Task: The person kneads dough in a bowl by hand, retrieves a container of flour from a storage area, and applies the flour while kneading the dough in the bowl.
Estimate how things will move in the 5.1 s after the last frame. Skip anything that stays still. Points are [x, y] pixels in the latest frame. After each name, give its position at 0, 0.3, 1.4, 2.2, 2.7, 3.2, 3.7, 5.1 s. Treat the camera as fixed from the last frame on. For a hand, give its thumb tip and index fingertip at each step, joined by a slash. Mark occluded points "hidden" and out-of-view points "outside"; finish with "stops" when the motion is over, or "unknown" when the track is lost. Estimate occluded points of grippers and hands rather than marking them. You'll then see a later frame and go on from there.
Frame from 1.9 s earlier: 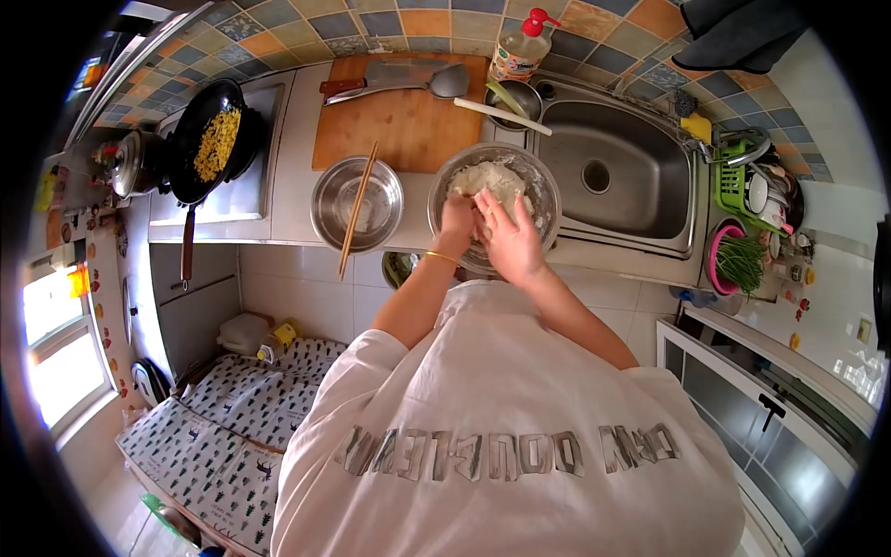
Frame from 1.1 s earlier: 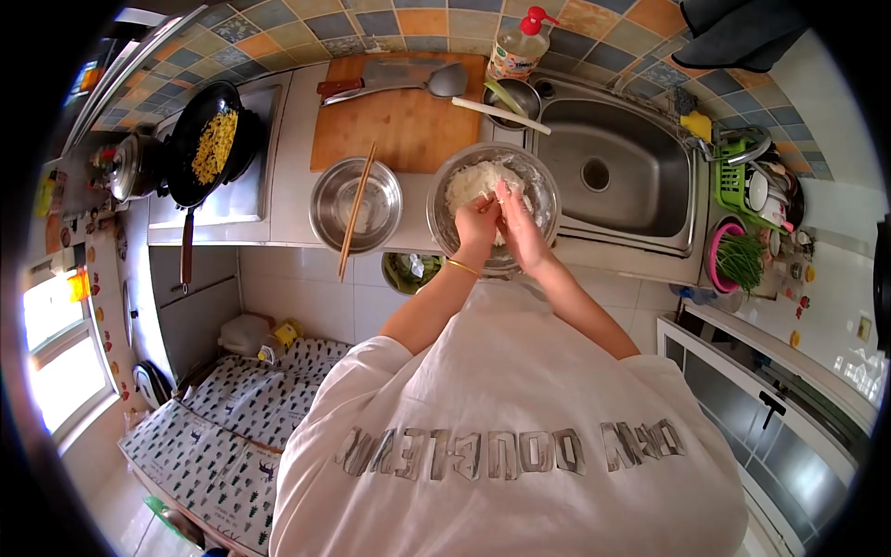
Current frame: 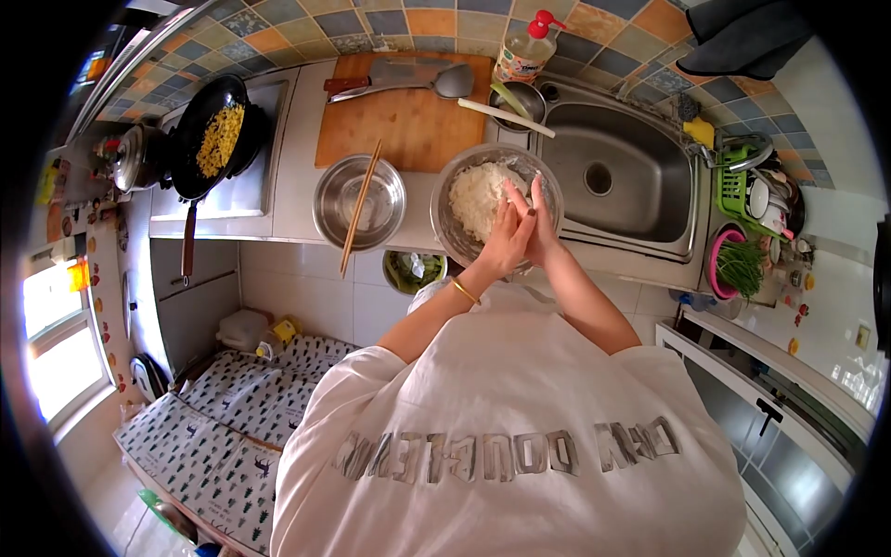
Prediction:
left hand: [529, 215]/[514, 196] [515, 208]/[506, 194] [489, 196]/[497, 196] [493, 187]/[499, 190] [519, 211]/[507, 195] [530, 224]/[534, 211] [502, 199]/[505, 198] [519, 227]/[516, 197]
right hand: [543, 180]/[506, 186] [540, 189]/[485, 193] [502, 224]/[503, 216] [501, 233]/[492, 209] [493, 229]/[483, 197] [518, 207]/[505, 185] [503, 224]/[498, 197] [504, 199]/[498, 170]

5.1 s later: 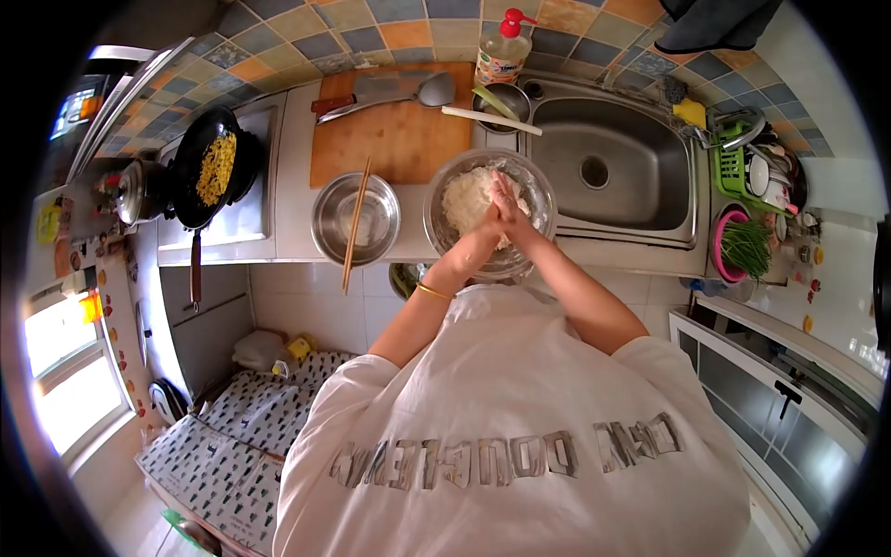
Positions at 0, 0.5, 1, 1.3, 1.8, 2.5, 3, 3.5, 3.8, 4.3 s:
left hand: [508, 231]/[505, 200] [475, 193]/[496, 184] [500, 209]/[502, 207] [493, 221]/[500, 224] [493, 237]/[501, 228] [492, 213]/[493, 199] [497, 226]/[503, 214] [513, 252]/[501, 209] [523, 257]/[512, 208] [523, 216]/[493, 188]
right hand: [493, 204]/[485, 175] [474, 198]/[472, 176] [475, 201]/[468, 186] [502, 184]/[468, 184] [529, 175]/[484, 178] [489, 201]/[494, 180] [498, 220]/[489, 221] [495, 215]/[492, 197] [499, 203]/[498, 177] [487, 220]/[490, 190]

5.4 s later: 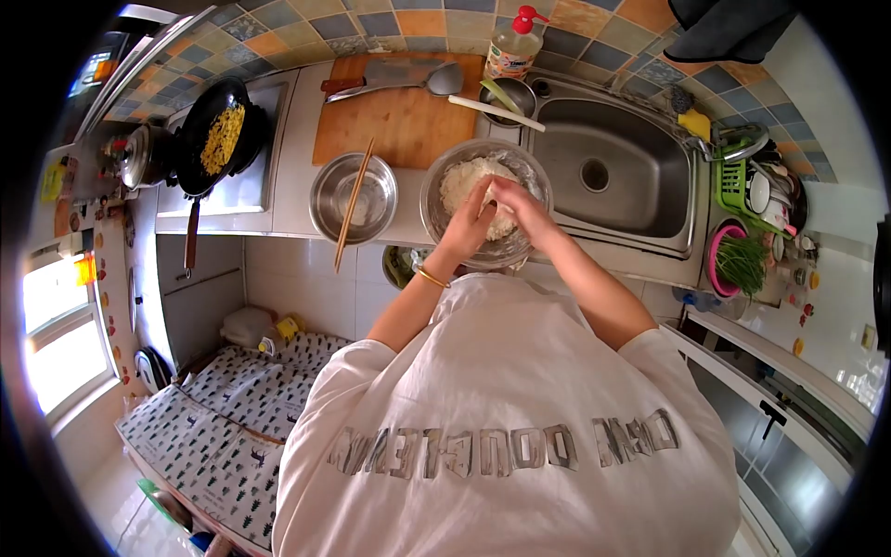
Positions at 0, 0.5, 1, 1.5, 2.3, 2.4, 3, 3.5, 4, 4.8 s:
lump of white dough: [479, 192] [479, 192] [479, 192] [479, 192] [479, 192] [479, 192] [479, 192] [480, 197] [480, 199] [481, 218]
left hand: [490, 208]/[489, 178] [517, 224]/[498, 198] [483, 206]/[469, 189] [478, 231]/[470, 201] [458, 209]/[473, 201] [466, 206]/[487, 198] [485, 210]/[493, 207] [473, 229]/[463, 206] [440, 235]/[414, 218] [437, 234]/[415, 215]
right hand: [503, 188]/[491, 181] [540, 166]/[492, 166] [533, 178]/[481, 189] [506, 196]/[482, 197] [476, 226]/[471, 197] [461, 243]/[446, 215] [493, 208]/[492, 172] [505, 194]/[503, 174] [491, 161]/[495, 161] [497, 230]/[485, 200]

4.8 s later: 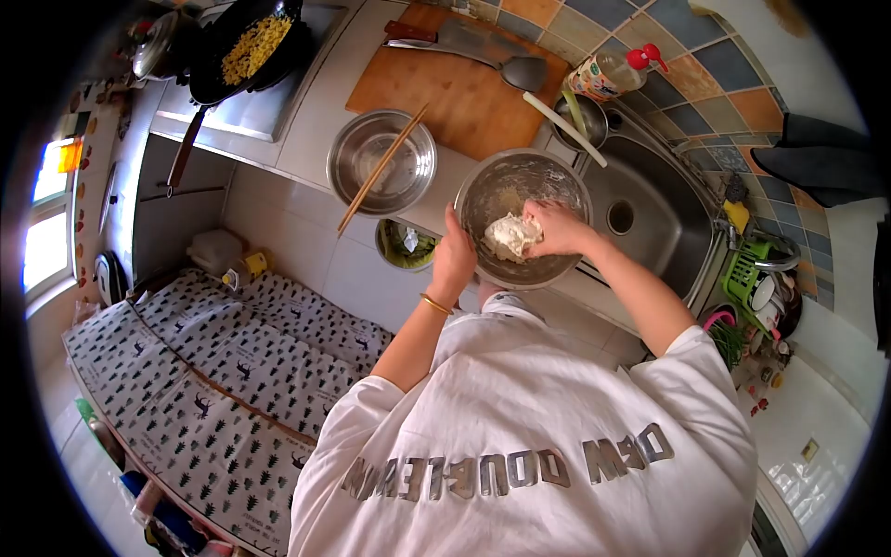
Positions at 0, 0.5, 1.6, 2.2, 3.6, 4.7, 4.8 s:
lump of white dough: [515, 234] [530, 202] [519, 216] [534, 221] [509, 216] [517, 213] [518, 210]
right hand: [529, 253]/[527, 218] [547, 216]/[546, 190] [534, 208]/[555, 194] [533, 221]/[548, 204] [499, 216]/[512, 221] [520, 233]/[529, 233] [516, 242]/[525, 242]

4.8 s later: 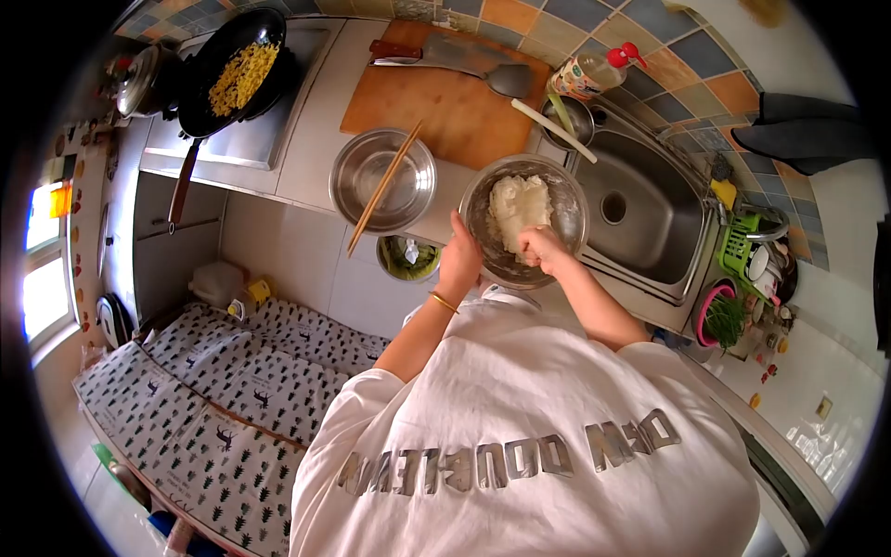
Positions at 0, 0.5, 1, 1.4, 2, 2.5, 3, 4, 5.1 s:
lump of white dough: [519, 213] [519, 212] [519, 217] [516, 219] [526, 235] [525, 224] [519, 221] [521, 210] [523, 215]
right hand: [521, 243]/[529, 242] [498, 237]/[501, 240] [535, 218]/[547, 208] [532, 176]/[533, 188] [487, 188]/[503, 201] [495, 231]/[502, 209] [491, 213]/[502, 186] [518, 222]/[523, 195] [485, 206]/[494, 194]

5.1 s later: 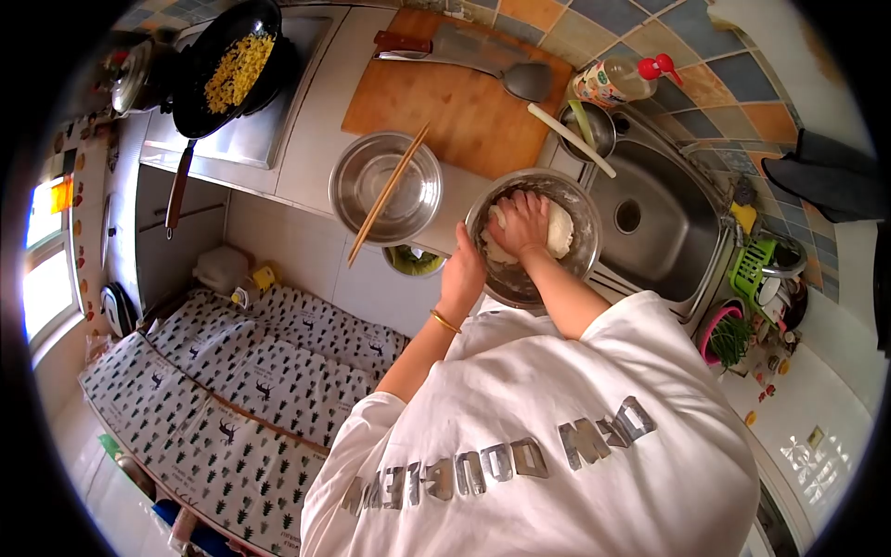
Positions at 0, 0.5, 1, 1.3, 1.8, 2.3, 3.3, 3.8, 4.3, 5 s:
lump of white dough: [533, 230] [522, 232] [520, 231] [522, 230] [510, 245] [530, 221] [520, 241] [556, 238] stops
left hand: [474, 252]/[457, 225] [475, 252]/[459, 225] [477, 251]/[459, 222] [475, 251]/[461, 225] [476, 251]/[462, 224] [477, 251]/[461, 224] [476, 250]/[463, 225] [485, 271]/[470, 257] [475, 224]/[474, 202] [478, 225]/[470, 212]
right hand: [493, 218]/[503, 205] [532, 219]/[541, 201] [525, 214]/[536, 196] [525, 232]/[538, 200] [524, 275]/[538, 241] [520, 250]/[552, 226] [518, 254]/[544, 211] [558, 255]/[601, 236] [476, 264]/[485, 245] [487, 273]/[482, 251]

